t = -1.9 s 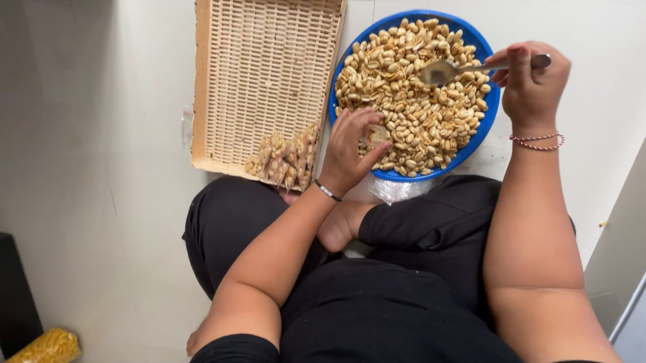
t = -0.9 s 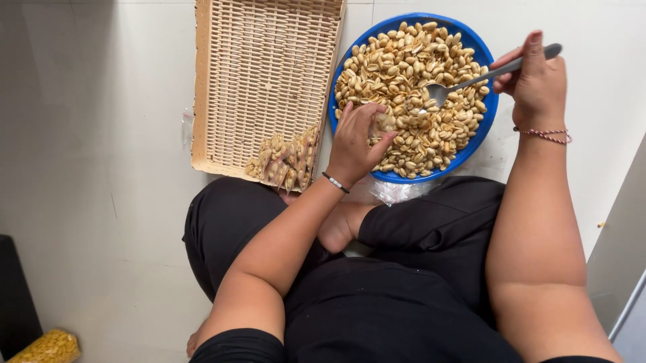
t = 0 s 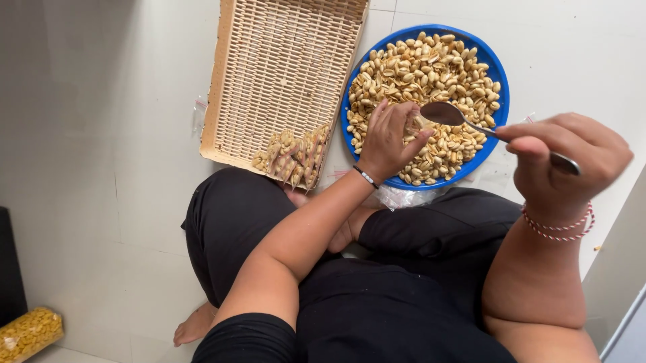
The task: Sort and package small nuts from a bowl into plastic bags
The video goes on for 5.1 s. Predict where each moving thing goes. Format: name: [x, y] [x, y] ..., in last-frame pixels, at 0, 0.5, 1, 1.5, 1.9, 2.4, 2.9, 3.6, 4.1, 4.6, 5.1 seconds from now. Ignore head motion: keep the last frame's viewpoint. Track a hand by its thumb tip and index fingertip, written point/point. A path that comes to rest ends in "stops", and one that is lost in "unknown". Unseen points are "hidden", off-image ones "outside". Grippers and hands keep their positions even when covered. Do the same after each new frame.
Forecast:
metal spoon: [480, 129] [457, 138] [504, 86] [500, 91] [476, 112] [451, 131] [443, 137] [450, 142] [516, 106] [471, 109] [470, 109]
small zip bag of peanuts: [412, 126] [411, 131] [395, 129] [397, 126] [403, 128] [403, 132] [402, 133] [403, 134] [403, 134] [389, 150] [377, 154]
left hand: [430, 133]/[417, 110] [426, 132]/[416, 113] [407, 132]/[400, 114] [406, 134]/[402, 111] [410, 133]/[407, 115] [415, 133]/[412, 115] [417, 132]/[413, 117] [416, 134]/[412, 115] [418, 136]/[410, 115] [394, 154]/[391, 133] [380, 155]/[369, 128]
right hand: [518, 142]/[503, 131] [465, 150]/[467, 142] [551, 65]/[522, 76] [564, 54]/[519, 78] [527, 84]/[496, 99] [471, 141]/[464, 134] [452, 156]/[452, 144] [460, 164]/[458, 147] [611, 81]/[547, 101] [492, 101]/[504, 113] [426, 139]/[423, 130]

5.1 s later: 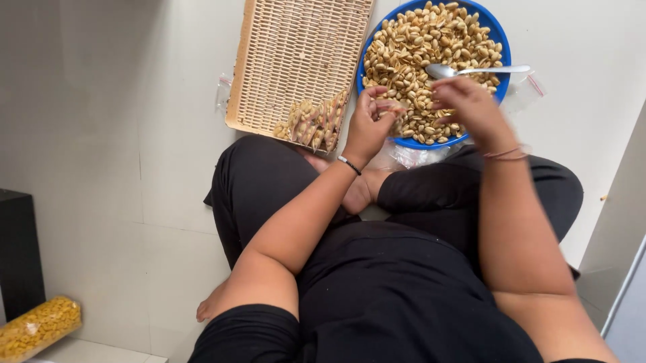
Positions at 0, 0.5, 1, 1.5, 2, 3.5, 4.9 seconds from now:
small zip bag of peanuts: [392, 113] [398, 105] [398, 106] [397, 110] [397, 111] [395, 99] [398, 95]
left hand: [395, 114]/[383, 89] [395, 103]/[386, 83] [397, 104]/[393, 76] [394, 105]/[383, 92] [391, 108]/[382, 96] [389, 89]/[380, 70] [395, 92]/[394, 71]
right hand: [438, 91]/[434, 85] [404, 106]/[405, 92] [403, 108]/[404, 104] [401, 108]/[400, 107] [401, 111]/[400, 110] [404, 102]/[404, 100] [400, 97]/[403, 98]

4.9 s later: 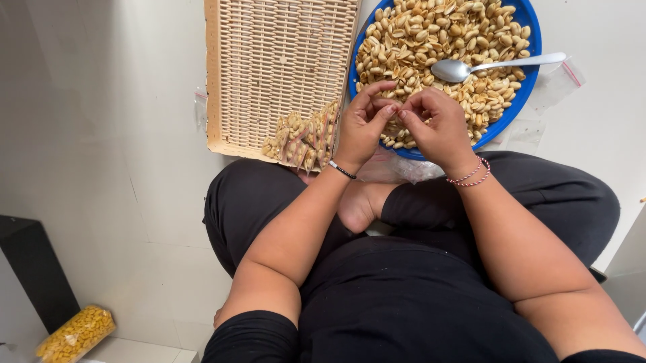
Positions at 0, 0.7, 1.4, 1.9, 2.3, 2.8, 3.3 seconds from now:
small zip bag of peanuts: [397, 117] [401, 96] [398, 98] [396, 97] [262, 128] [268, 136] [275, 144]
left hand: [395, 105]/[393, 82] [398, 105]/[396, 92] [392, 104]/[384, 78] [394, 102]/[387, 85] [252, 124]/[252, 121] [297, 126]/[287, 124] [391, 129]/[393, 113]
right hand: [400, 111]/[404, 112] [396, 112]/[408, 101] [403, 116]/[410, 99] [403, 110]/[407, 86] [408, 100]/[405, 94] [371, 158]/[373, 155] [411, 103]/[416, 103]

